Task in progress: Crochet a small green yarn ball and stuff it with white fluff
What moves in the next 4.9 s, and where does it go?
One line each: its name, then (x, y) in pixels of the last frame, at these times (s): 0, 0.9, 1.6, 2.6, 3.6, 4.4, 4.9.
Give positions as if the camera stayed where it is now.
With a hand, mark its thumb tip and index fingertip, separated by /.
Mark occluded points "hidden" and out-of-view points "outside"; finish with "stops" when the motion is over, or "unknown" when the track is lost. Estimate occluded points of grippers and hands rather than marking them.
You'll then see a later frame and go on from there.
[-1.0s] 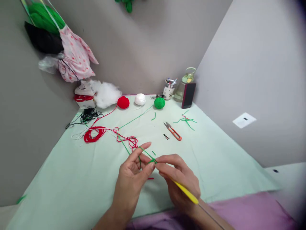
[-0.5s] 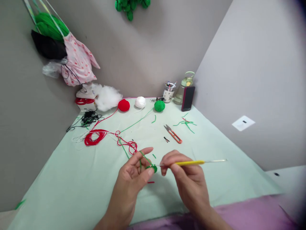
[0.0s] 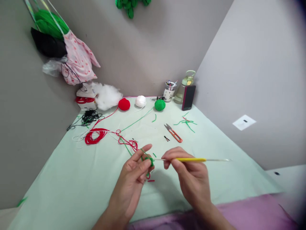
yellow-handled crochet hook: (190, 160) (193, 174) (189, 188) (184, 153) (186, 166) (183, 151) (178, 203)
small green crochet piece: (150, 162) (152, 165) (155, 167) (157, 165) (155, 166) (156, 166) (151, 167)
left hand: (152, 157)/(150, 146) (154, 164)/(152, 151) (153, 161)/(154, 150) (156, 164)/(153, 152) (156, 163)/(150, 147) (153, 162)/(152, 152) (156, 167)/(151, 153)
right hand: (170, 159)/(162, 162) (173, 169)/(163, 169) (167, 170)/(159, 168) (170, 156)/(163, 159) (166, 163)/(158, 164) (174, 154)/(166, 158) (161, 177)/(150, 172)

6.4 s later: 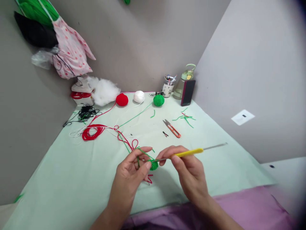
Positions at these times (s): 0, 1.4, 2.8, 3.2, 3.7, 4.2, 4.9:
yellow-handled crochet hook: (187, 153) (190, 158) (178, 147) (187, 158) (189, 170) (180, 182) (180, 149)
right hand: (172, 155)/(162, 159) (169, 158)/(162, 157) (170, 149)/(163, 156) (172, 159)/(162, 161) (169, 165)/(159, 162) (164, 169)/(155, 165) (167, 152)/(161, 153)

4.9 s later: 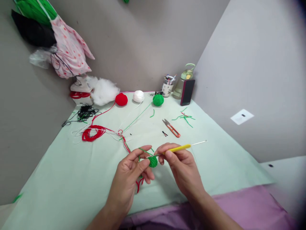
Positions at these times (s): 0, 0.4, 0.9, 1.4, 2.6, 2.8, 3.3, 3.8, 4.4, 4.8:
yellow-handled crochet hook: (179, 148) (181, 152) (185, 151) (188, 152) (184, 154) (183, 157) (182, 163) (188, 158) (188, 158) (187, 165)
left hand: (152, 157)/(151, 148) (154, 159)/(153, 152) (152, 158)/(150, 153) (152, 158)/(150, 153) (154, 160)/(141, 137) (155, 162)/(142, 138) (157, 164)/(138, 136) (153, 159)/(150, 156) (152, 158)/(148, 158) (151, 159)/(148, 160)
right hand: (166, 151)/(160, 153) (165, 153)/(158, 155) (172, 153)/(165, 155) (173, 153)/(166, 155) (170, 157)/(162, 161) (168, 159)/(159, 161) (165, 161)/(157, 161) (171, 157)/(163, 156) (171, 157)/(163, 158) (167, 162)/(160, 164)

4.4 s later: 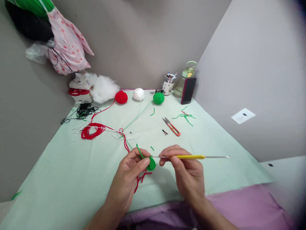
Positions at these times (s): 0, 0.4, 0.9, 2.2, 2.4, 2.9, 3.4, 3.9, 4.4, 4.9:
yellow-handled crochet hook: (189, 157) (188, 164) (190, 165) (181, 160) (180, 153) (178, 148) (175, 147) (176, 146) (164, 194) (181, 171)
small green crochet piece: (151, 164) (151, 164) (158, 168) (155, 166) (155, 163) (155, 160) (152, 159) (151, 160) stops
left hand: (152, 157)/(148, 156) (151, 157)/(148, 158) (156, 162)/(151, 147) (158, 165)/(141, 135) (153, 159)/(142, 138) (151, 157)/(146, 140) (151, 154)/(144, 140) (150, 156)/(145, 140) (152, 158)/(140, 137) (152, 157)/(143, 138)
right hand: (172, 156)/(164, 157) (167, 161)/(160, 162) (169, 158)/(162, 158) (160, 160)/(156, 160) (164, 155)/(159, 156) (165, 151)/(160, 151) (165, 149)/(159, 150) (166, 148)/(160, 152) (156, 171)/(146, 170) (158, 163)/(151, 158)

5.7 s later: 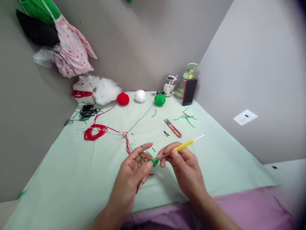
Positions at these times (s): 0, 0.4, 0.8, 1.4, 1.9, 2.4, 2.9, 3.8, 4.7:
yellow-handled crochet hook: (181, 147) (168, 195) (182, 160) (183, 154) (189, 161) (185, 155) (189, 153) (172, 199) (179, 154)
right hand: (172, 149)/(164, 155) (158, 172)/(147, 168) (164, 158)/(156, 159) (165, 155)/(159, 155) (170, 161)/(161, 161) (168, 156)/(160, 159) (169, 155)/(163, 157) (158, 174)/(147, 170) (164, 156)/(158, 156)

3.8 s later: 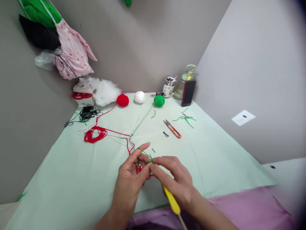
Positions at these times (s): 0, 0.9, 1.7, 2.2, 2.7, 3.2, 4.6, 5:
yellow-handled crochet hook: (171, 198) (178, 154) (167, 197) (181, 161) (177, 156) (180, 148) (179, 150) (177, 146)
small green crochet piece: (150, 162) (153, 163) (150, 162) (152, 162) (152, 163) (153, 165) (156, 163) (154, 166)
left hand: (152, 160)/(147, 145) (154, 161)/(151, 148) (151, 159)/(146, 143) (153, 161)/(149, 146) (153, 161)/(153, 149) (150, 161)/(152, 151) (153, 161)/(155, 152) (152, 161)/(154, 151)
right hand: (158, 174)/(146, 170) (163, 156)/(157, 156) (157, 173)/(147, 170) (162, 161)/(154, 160) (162, 156)/(155, 157) (170, 151)/(162, 157) (166, 153)/(159, 155) (171, 148)/(165, 156)

